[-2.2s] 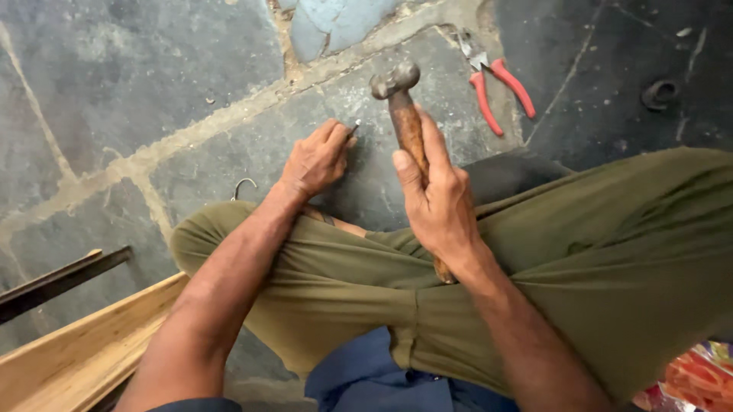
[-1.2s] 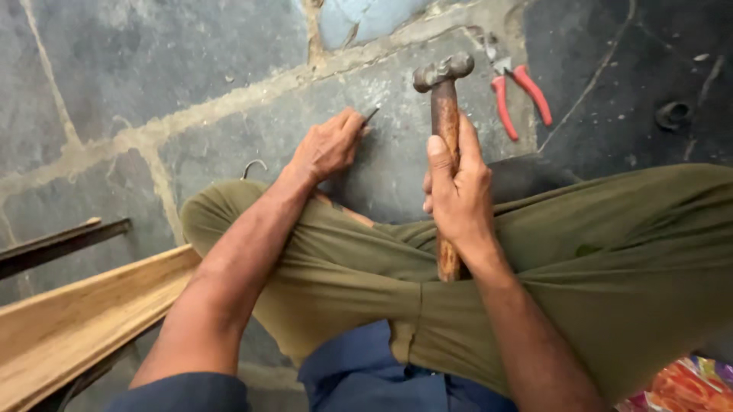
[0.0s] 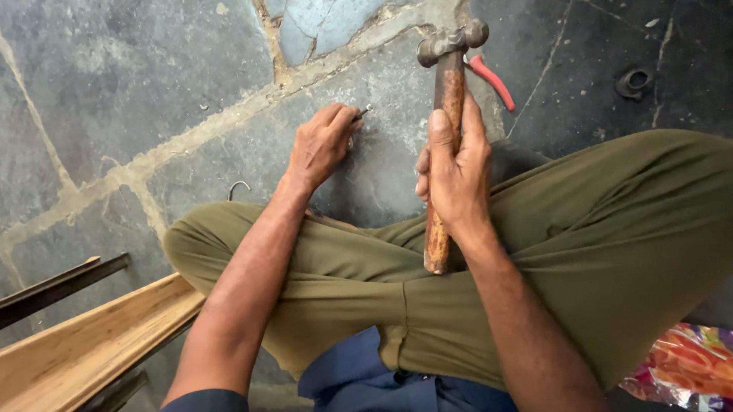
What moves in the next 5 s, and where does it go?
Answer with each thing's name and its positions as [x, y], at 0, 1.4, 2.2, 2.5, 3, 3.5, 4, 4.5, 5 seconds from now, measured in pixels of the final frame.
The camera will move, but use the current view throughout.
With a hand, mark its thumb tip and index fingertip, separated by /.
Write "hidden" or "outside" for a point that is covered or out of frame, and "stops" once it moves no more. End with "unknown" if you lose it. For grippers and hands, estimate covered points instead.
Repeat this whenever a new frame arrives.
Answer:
ball-peen hammer with wooden handle: [449, 114] [457, 129] [441, 123] [434, 129] [434, 129] [427, 133] [426, 136] [415, 141] [404, 143]
small thin metal rod piece: [356, 119] [366, 116] [337, 108] [346, 115] [350, 113] [343, 113] [340, 117] [359, 122] [361, 123]
left hand: [360, 124]/[356, 114] [358, 126]/[361, 117] [341, 110]/[339, 101] [348, 119]/[346, 108] [352, 119]/[348, 109] [347, 117]/[343, 109] [343, 122]/[341, 118] [359, 134]/[356, 123] [361, 136]/[359, 123]
right hand: [438, 113]/[438, 86] [431, 150]/[461, 95] [429, 128]/[435, 98] [422, 129]/[428, 98] [421, 130]/[426, 103] [413, 137]/[423, 105] [412, 139]/[422, 110] [399, 157]/[425, 108] [392, 154]/[410, 109]

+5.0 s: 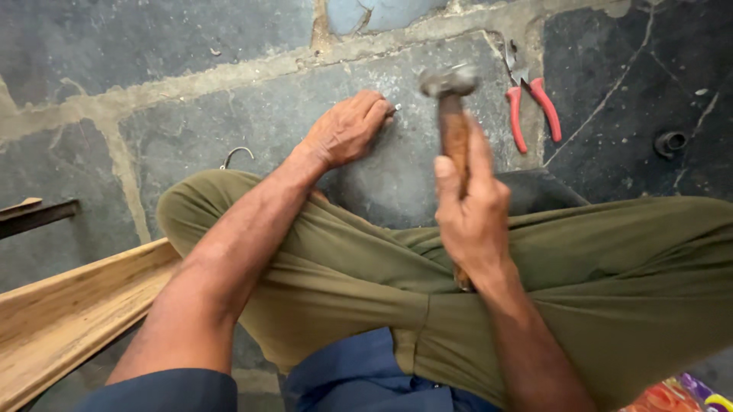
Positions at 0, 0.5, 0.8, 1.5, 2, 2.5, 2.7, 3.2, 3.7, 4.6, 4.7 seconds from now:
ball-peen hammer with wooden handle: [456, 149] [453, 155] [438, 158] [466, 147] [454, 152] [529, 155] [459, 153] [482, 139] [434, 155] [461, 140] [470, 140]
small thin metal rod piece: [389, 112] [392, 113] [390, 114] [374, 100] [383, 107] [390, 109] [388, 108] [374, 103] [386, 108] [369, 98] [366, 94]
left hand: [386, 125]/[387, 112] [389, 123]/[388, 112] [386, 124]/[388, 110] [378, 107]/[375, 99] [384, 119]/[382, 107] [386, 122]/[385, 111] [382, 121]/[382, 111] [377, 105]/[372, 99] [376, 117]/[379, 106] [373, 102]/[369, 95] [371, 96]/[367, 91]
right hand: [442, 158]/[468, 115] [438, 168]/[464, 124] [432, 167]/[457, 124] [456, 154]/[474, 118] [443, 162]/[465, 122] [498, 182]/[538, 126] [430, 164]/[455, 113] [470, 143]/[476, 118] [426, 159]/[447, 117] [451, 147]/[465, 115] [459, 142]/[469, 113]

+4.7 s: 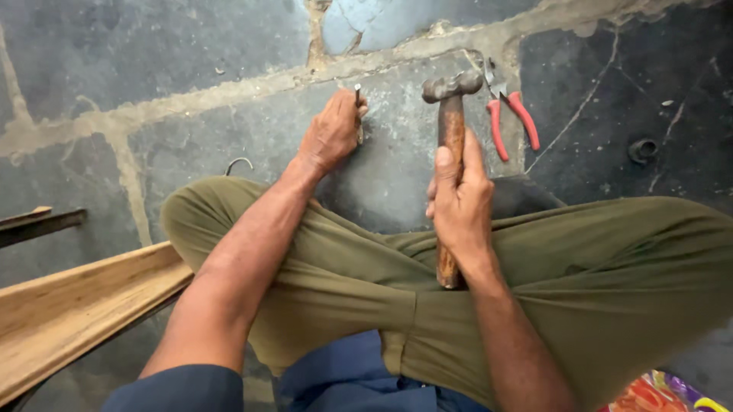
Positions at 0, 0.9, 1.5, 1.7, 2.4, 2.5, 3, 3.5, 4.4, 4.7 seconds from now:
ball-peen hammer with wooden handle: [451, 149] [409, 159] [405, 159] [487, 138] [502, 144] [499, 143] [475, 149] [431, 145] [468, 137] [493, 141]
small thin metal rod piece: [359, 109] [373, 118] [373, 116] [369, 106] [373, 112] [375, 112] [381, 114] [394, 110] [390, 105] [369, 99]
left hand: [363, 110]/[359, 106] [371, 126]/[368, 117] [371, 124]/[372, 112] [366, 119]/[365, 110] [381, 108]/[374, 103] [382, 111]/[375, 107] [384, 117]/[380, 110] [394, 120]/[389, 110] [390, 112]/[389, 102] [377, 96]/[372, 90]
right hand: [440, 150]/[451, 124] [399, 164]/[416, 126] [406, 159]/[424, 123] [480, 150]/[482, 121] [501, 145]/[499, 109] [496, 147]/[492, 116] [467, 158]/[481, 124] [425, 149]/[445, 111] [455, 149]/[482, 112] [483, 143]/[502, 104]

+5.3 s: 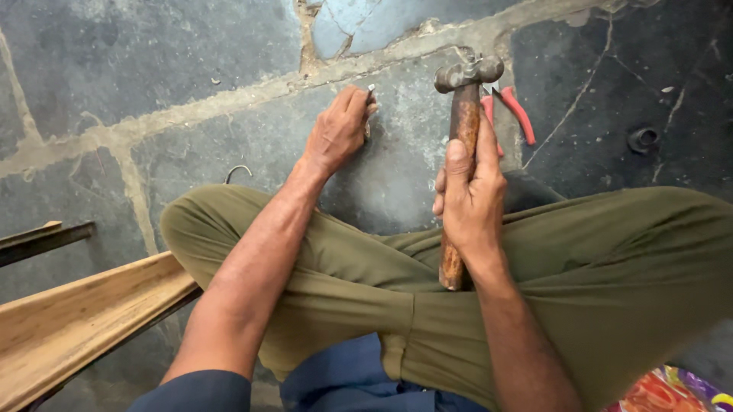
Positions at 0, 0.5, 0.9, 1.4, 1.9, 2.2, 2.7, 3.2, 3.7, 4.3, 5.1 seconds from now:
ball-peen hammer with wooden handle: [463, 137] [452, 143] [408, 143] [541, 146] [470, 128] [459, 130] [453, 130] [450, 129] [449, 129] [445, 129] [407, 142]
right hand: [453, 143]/[479, 102] [439, 152]/[463, 113] [396, 148]/[417, 104] [462, 145]/[510, 83] [461, 131]/[479, 93] [448, 138]/[470, 102] [442, 135]/[459, 101] [438, 135]/[455, 99] [437, 133]/[454, 100] [433, 138]/[452, 103] [397, 149]/[417, 107]

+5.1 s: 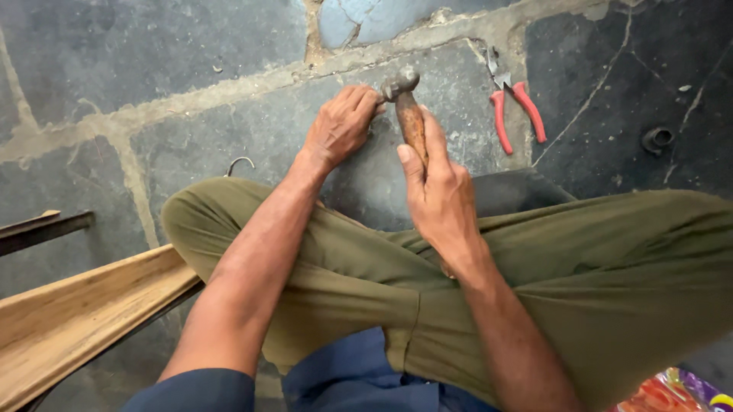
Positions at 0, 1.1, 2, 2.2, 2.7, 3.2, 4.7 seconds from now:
ball-peen hammer with wooden handle: [416, 141] [486, 129] [450, 131] [414, 128] [541, 127] [405, 143] [541, 119]
small thin metal rod piece: [377, 106] [351, 95] [369, 96] [374, 93] [378, 91] [366, 101] [371, 93]
left hand: [380, 110]/[376, 101] [355, 86]/[351, 82] [372, 100]/[368, 93] [369, 103]/[370, 94] [376, 100]/[370, 96] [361, 107]/[366, 92] [370, 104]/[366, 97]
right hand: [405, 148]/[428, 105] [472, 132]/[489, 94] [437, 140]/[471, 95] [407, 140]/[434, 94] [465, 151]/[522, 86] [396, 152]/[410, 112] [478, 130]/[531, 55]

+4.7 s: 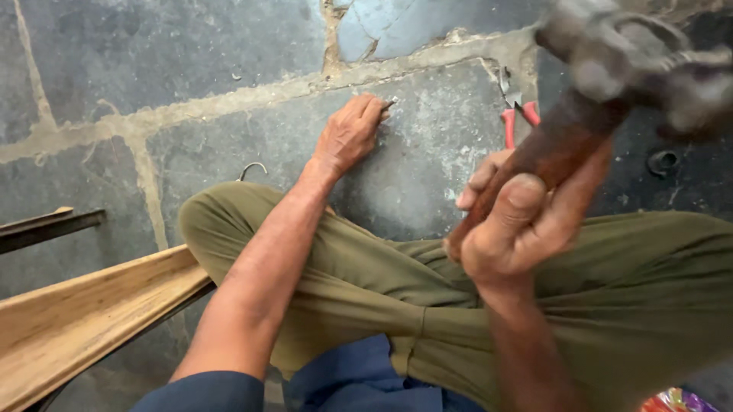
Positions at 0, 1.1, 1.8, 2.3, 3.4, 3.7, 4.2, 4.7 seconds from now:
ball-peen hammer with wooden handle: [555, 147] [473, 141] [473, 143] [433, 169] [466, 157] [455, 163] [423, 162] [418, 166]
small thin metal rod piece: [385, 108] [370, 119] [383, 125] [388, 129] [368, 117] [374, 123] [381, 125] [375, 123]
left hand: [383, 117]/[380, 111] [376, 116]/[372, 112] [384, 133]/[381, 125] [383, 140]/[386, 130] [371, 123]/[368, 118] [377, 129]/[374, 122] [379, 136]/[379, 126] [375, 131]/[373, 124]
right hand: [496, 154]/[548, 86] [465, 138]/[472, 109] [464, 143]/[472, 114] [426, 173]/[441, 137] [458, 159]/[467, 127] [448, 167]/[460, 133] [414, 168]/[430, 131] [413, 165]/[424, 135]

